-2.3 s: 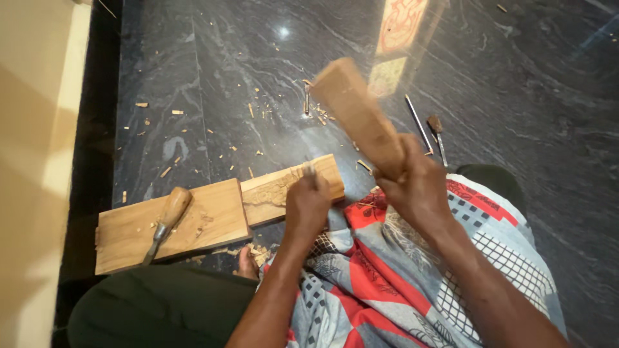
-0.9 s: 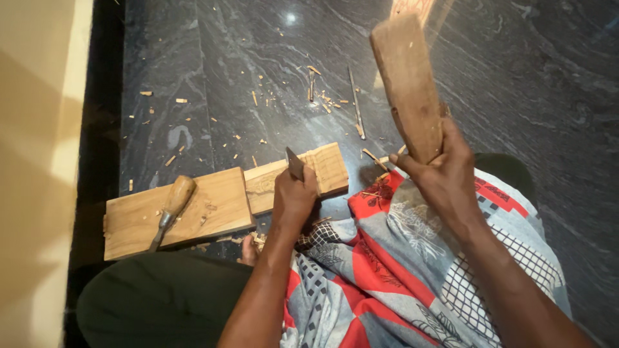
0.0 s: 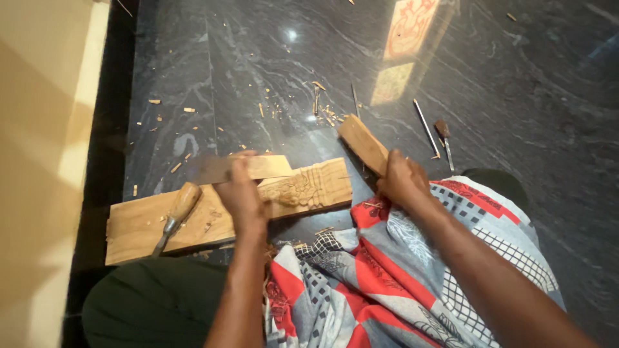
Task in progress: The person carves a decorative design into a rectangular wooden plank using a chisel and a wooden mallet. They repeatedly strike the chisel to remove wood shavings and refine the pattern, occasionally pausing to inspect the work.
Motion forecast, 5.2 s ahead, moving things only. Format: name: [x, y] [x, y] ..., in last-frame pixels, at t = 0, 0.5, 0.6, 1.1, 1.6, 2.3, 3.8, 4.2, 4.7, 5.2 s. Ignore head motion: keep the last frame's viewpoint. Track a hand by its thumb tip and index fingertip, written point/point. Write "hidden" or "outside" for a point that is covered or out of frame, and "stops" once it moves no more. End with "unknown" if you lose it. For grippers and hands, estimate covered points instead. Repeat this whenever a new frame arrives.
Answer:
wooden block mallet: [369, 150] [353, 145] stops
carved wooden plank: [305, 189] [299, 179] [300, 149] [192, 43] [160, 51] [221, 57] [209, 76] [236, 100] [283, 164] [297, 174]
flat metal chisel blade: [242, 168] [252, 194] [250, 188] [222, 103] [206, 107] [214, 115] [206, 119] [213, 131] [248, 184] [269, 217]
left hand: [242, 158]/[251, 153] [228, 171]/[241, 164] [235, 164]/[246, 161] [240, 79]/[260, 85] [222, 85]/[244, 80] [228, 103]/[237, 106] [219, 101]/[238, 99] [222, 103]/[230, 103] [260, 169]/[261, 171] [252, 200]/[269, 198]
right hand: [376, 179]/[388, 155] [338, 200]/[340, 153] [335, 185]/[350, 130] [279, 186]/[357, 95] [277, 188]/[343, 97] [335, 111]/[353, 86] [325, 136]/[320, 108] [341, 130]/[329, 110] [325, 203]/[333, 130] [334, 200]/[339, 151]

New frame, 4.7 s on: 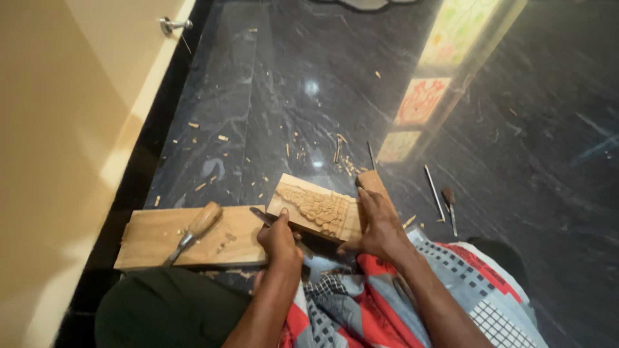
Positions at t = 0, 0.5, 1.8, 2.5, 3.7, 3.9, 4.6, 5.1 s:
carved wooden plank: [317, 209] [324, 219] [324, 223] [307, 235] [316, 230] [318, 225] stops
flat metal chisel blade: [271, 220] [285, 255] [249, 235] [213, 226] [216, 215] [247, 211] [347, 224] [344, 222]
left hand: [284, 208]/[284, 210] [273, 236]/[287, 236] [244, 227]/[248, 218] [206, 215]/[211, 207] [220, 204]/[224, 201] [259, 200]/[262, 201] [367, 223]/[359, 200] [368, 218]/[354, 211]
right hand: [344, 250]/[359, 184] [348, 248]/[358, 203] [342, 249]/[356, 203] [310, 231]/[286, 213] [335, 250]/[340, 192] [367, 237]/[374, 195] [385, 221]/[401, 212] [383, 224]/[398, 208]

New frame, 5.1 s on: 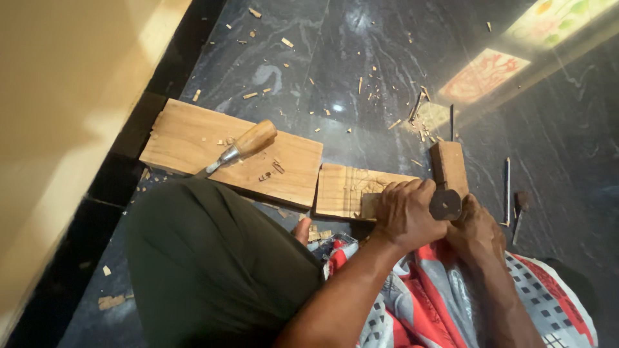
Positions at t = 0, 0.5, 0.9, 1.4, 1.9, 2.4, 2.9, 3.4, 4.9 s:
wooden block mallet: [452, 176] [453, 176] [451, 177] [453, 178] [452, 187] [552, 181] [463, 194] [557, 186] [517, 196]
flat metal chisel blade: [414, 205] [409, 203] [408, 202] [409, 201] [410, 202] [402, 198] [404, 200] stops
left hand: [446, 211]/[432, 198] [434, 211]/[424, 195] [433, 204]/[422, 191] [431, 202]/[421, 190] [429, 204]/[421, 194] [419, 199]/[413, 190] [422, 199]/[413, 190] [424, 202]/[413, 191] [435, 209]/[420, 194]
right hand: [439, 219]/[458, 207] [442, 220]/[463, 208] [440, 219]/[463, 211] [441, 222]/[464, 212] [438, 223]/[457, 211] [484, 231]/[523, 218] [464, 234]/[498, 216] [478, 227]/[509, 220] [469, 235]/[482, 231]

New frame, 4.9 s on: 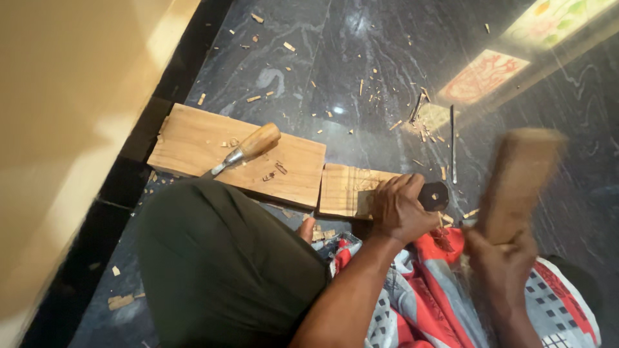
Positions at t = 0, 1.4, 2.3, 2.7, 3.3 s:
wooden block mallet: [516, 189] [474, 193] [563, 193] [574, 206] [580, 216]
right hand: [471, 229]/[483, 225] [464, 232]/[481, 223] [484, 229]/[498, 232] [483, 229]/[501, 229] [488, 230]/[500, 240]

